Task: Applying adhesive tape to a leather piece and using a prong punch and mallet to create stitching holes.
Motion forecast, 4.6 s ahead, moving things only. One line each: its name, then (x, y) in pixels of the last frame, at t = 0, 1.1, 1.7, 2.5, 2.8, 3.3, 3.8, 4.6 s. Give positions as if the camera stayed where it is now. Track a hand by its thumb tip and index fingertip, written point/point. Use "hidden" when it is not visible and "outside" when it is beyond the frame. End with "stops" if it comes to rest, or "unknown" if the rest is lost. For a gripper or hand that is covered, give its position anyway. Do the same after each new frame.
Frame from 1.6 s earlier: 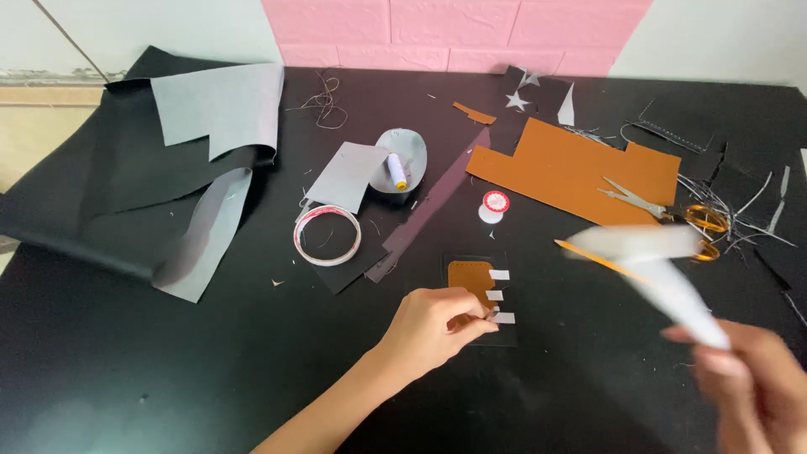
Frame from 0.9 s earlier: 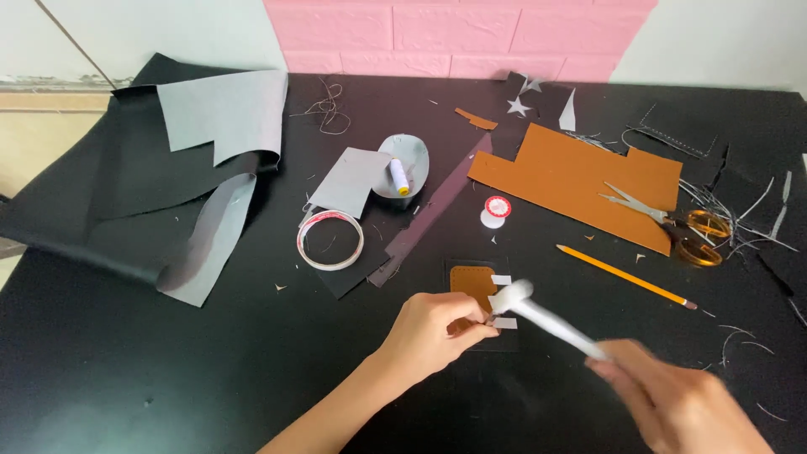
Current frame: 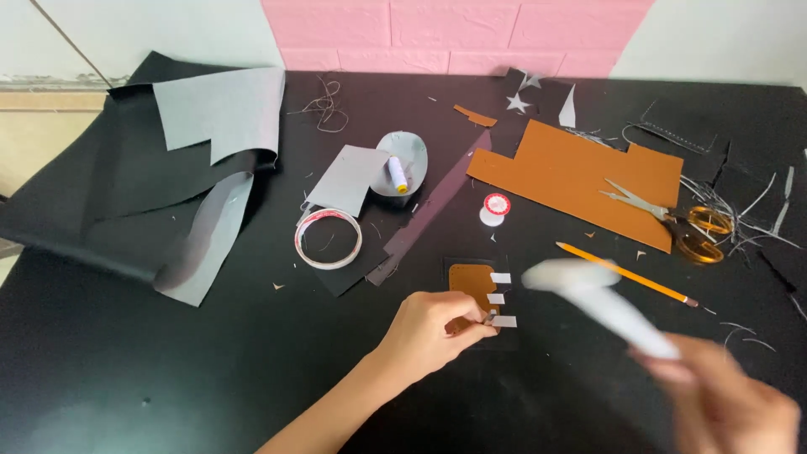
white plastic mallet: (603, 304) (658, 310) (486, 252) (497, 247) stops
metal prong punch: (489, 319) (489, 318) (487, 320) (498, 302) (494, 305) (491, 307) (485, 311) (481, 309)
left hand: (494, 332)/(472, 331) (494, 335)/(474, 331) (490, 333)/(475, 330) (445, 339)/(464, 343) (439, 336)/(458, 341) (437, 337)/(456, 343) (437, 336)/(455, 343) (489, 322)/(483, 309)
right hand: (649, 370)/(627, 357) (652, 370)/(632, 355) (518, 281)/(512, 263) (483, 326)/(485, 324) (479, 327)/(481, 320) (475, 330)/(477, 322) (473, 331)/(478, 333) (474, 334)/(472, 329)

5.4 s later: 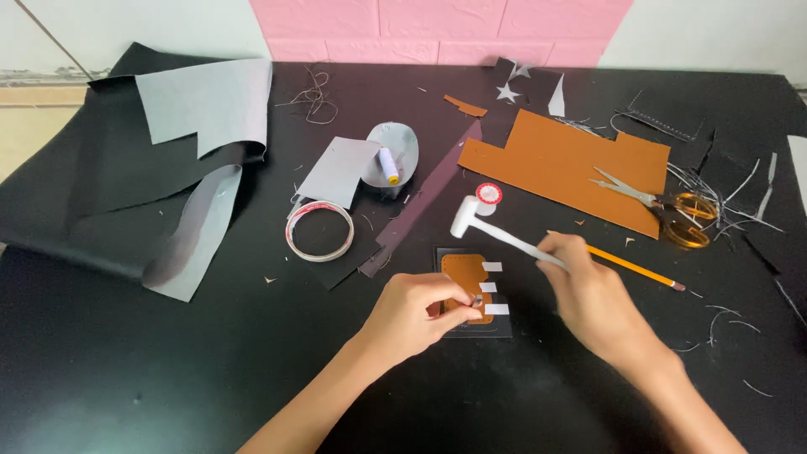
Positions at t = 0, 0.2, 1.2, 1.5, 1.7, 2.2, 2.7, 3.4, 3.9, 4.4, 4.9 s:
white plastic mallet: (502, 236) (526, 281) (548, 306) (556, 308) (528, 306) (529, 309) (527, 310) (540, 305) (528, 309) (491, 248) (484, 253)
left hand: (474, 310)/(474, 303) (477, 318)/(468, 308) (479, 319)/(467, 314) (479, 322)/(464, 316) (478, 321)/(464, 316) (477, 322)/(462, 317) (475, 324)/(462, 319) (474, 323)/(461, 320) (474, 324)/(462, 320) (468, 331)/(463, 325) (432, 323)/(444, 330)
right hand: (545, 266)/(539, 252) (590, 318)/(575, 299) (624, 354)/(610, 346) (626, 359)/(611, 356) (618, 365)/(607, 344) (612, 360)/(604, 340) (623, 359)/(605, 341) (624, 352)/(619, 336) (613, 361)/(594, 345) (513, 273)/(509, 251) (460, 320)/(464, 321)

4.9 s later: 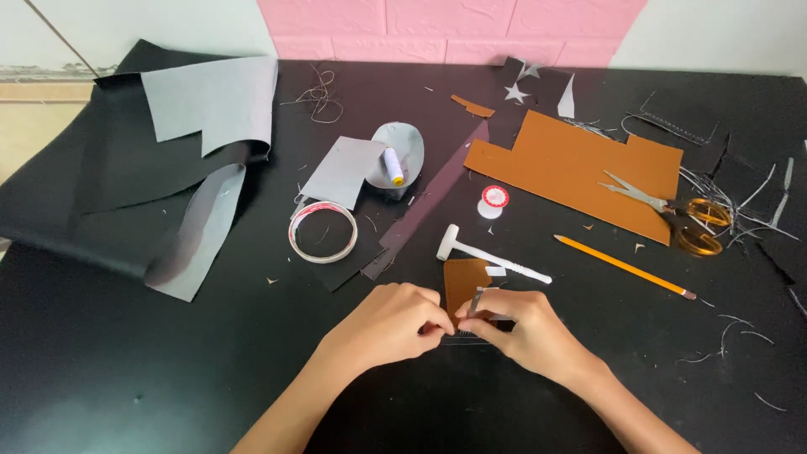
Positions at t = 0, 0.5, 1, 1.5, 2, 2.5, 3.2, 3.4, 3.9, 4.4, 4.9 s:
white plastic mallet: (490, 259) (490, 259) (490, 259) (490, 259) (490, 259) (490, 259) (490, 259) (490, 259) (493, 259) (532, 274) (529, 312)
metal prong punch: (473, 305) (475, 313) (495, 295) (485, 302) (484, 303) (479, 305) (469, 308) (471, 307) (477, 312) stops
left hand: (437, 329)/(448, 337) (434, 329)/(450, 340) (432, 328)/(437, 344) (422, 325)/(428, 339) (422, 325)/(432, 338) (422, 326)/(441, 337) (449, 310)/(456, 306) (477, 304)/(479, 293) (477, 321)/(480, 307) (476, 329)/(462, 326) (475, 329)/(466, 322)
right hand: (465, 327)/(469, 329) (466, 330)/(465, 331) (475, 320)/(475, 315) (466, 324)/(467, 314) (464, 326)/(467, 319) (459, 332)/(463, 326) (457, 331)/(471, 331) (458, 333)/(459, 324) (521, 273)/(523, 264) (602, 315)/(586, 294) (592, 364)/(578, 340)

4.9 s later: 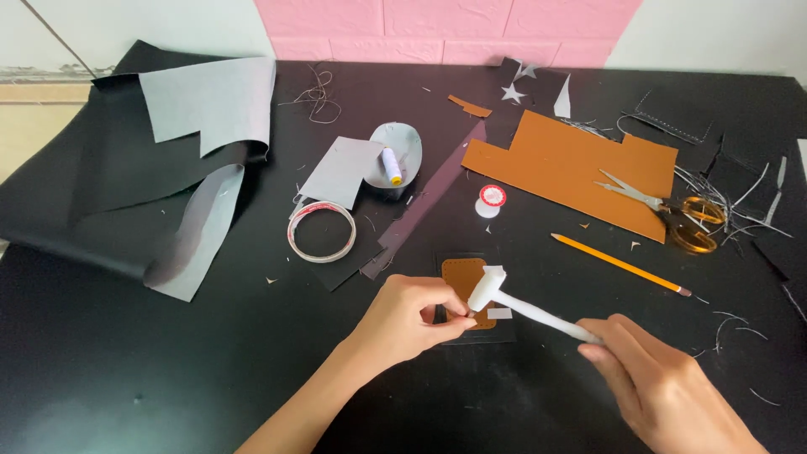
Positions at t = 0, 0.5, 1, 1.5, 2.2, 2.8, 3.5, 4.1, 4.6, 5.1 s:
white plastic mallet: (525, 309) (519, 329) (531, 315) (557, 318) (683, 302) (525, 319) (545, 255) (517, 257) (529, 274) (551, 258)
metal prong punch: (472, 313) (466, 317) (470, 314) (472, 315) (470, 312) (471, 316) (455, 276) (452, 273) (453, 282) (452, 281)
small brown leather piece taped to black backing: (469, 294) (469, 294) (469, 294) (469, 294) (469, 294) (469, 294) (457, 269) stops
left hand: (471, 326)/(463, 320) (470, 326)/(458, 323) (470, 326)/(457, 327) (471, 327)/(460, 326) (470, 327)/(456, 328) (471, 330)/(456, 331) (458, 293)/(452, 290) (453, 288)/(446, 283) (455, 294)/(448, 290) (455, 296)/(443, 294)
right hand: (587, 360)/(573, 336) (595, 376)/(585, 363) (614, 370)/(604, 343) (632, 371)/(613, 353) (656, 361)/(631, 344) (608, 368)/(596, 342) (592, 302)/(571, 291) (579, 299)/(565, 300) (592, 319)/(576, 317) (576, 318)/(554, 332)

